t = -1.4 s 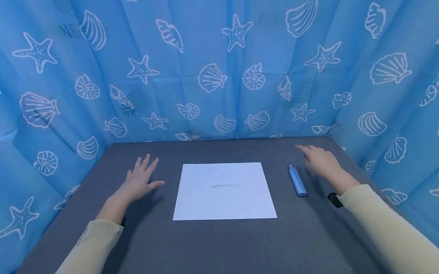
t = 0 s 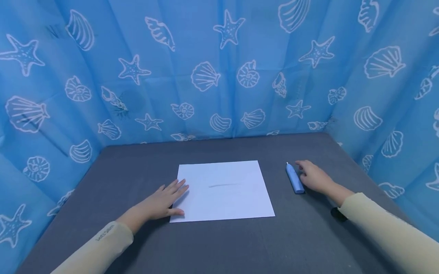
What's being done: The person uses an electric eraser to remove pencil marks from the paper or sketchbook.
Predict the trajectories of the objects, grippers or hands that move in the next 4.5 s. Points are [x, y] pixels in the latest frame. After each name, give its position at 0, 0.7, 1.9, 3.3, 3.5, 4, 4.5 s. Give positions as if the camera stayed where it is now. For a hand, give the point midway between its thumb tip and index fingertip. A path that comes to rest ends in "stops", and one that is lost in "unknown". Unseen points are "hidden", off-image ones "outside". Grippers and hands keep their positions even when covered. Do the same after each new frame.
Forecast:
blue electric eraser: [295, 179] [293, 173] [283, 155] [261, 169] [261, 171] stops
right hand: [302, 169] [299, 179] [280, 151] [254, 171] [254, 174] [253, 177] [253, 178]

